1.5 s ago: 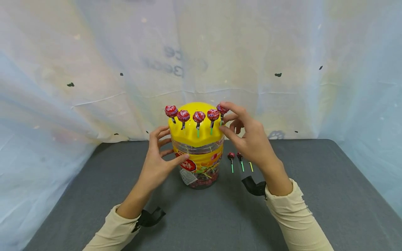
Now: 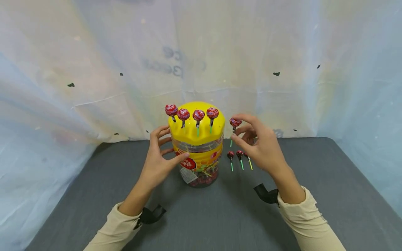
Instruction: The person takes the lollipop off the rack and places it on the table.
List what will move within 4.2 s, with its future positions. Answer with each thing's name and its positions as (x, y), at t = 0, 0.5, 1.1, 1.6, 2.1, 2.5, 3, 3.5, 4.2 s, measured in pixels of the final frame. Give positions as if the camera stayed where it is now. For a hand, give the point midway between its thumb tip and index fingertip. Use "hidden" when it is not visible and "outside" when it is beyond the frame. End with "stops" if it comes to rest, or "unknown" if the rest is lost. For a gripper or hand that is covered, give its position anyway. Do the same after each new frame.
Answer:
red lollipop with green stick: (235, 125) (237, 141) (234, 151) (234, 163) (233, 172) (233, 176) stops
right hand: (230, 129) (232, 144) (229, 154) (229, 167) (229, 175) (228, 179) (229, 176) (232, 174) (220, 151)

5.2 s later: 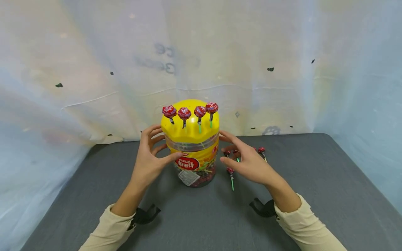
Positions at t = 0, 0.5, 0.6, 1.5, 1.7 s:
right hand: (217, 145) (215, 144) (218, 140) (210, 113) (210, 112)

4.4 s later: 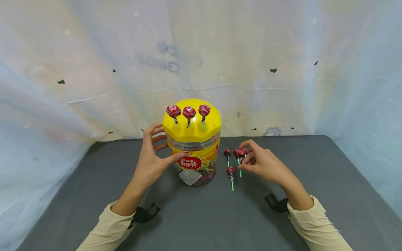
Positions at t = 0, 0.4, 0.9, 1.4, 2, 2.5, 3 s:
red lollipop with green stick: (240, 156) (240, 166) (241, 173) (241, 172) (241, 172) (242, 173) hidden
right hand: (237, 160) (237, 169) (237, 176) (237, 174) (238, 173) (227, 160) (217, 161)

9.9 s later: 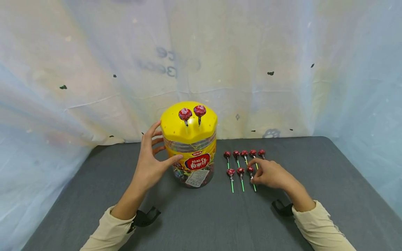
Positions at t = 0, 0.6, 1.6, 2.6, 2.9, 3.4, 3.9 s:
right hand: (247, 176) (245, 177) (241, 163) (213, 149) stops

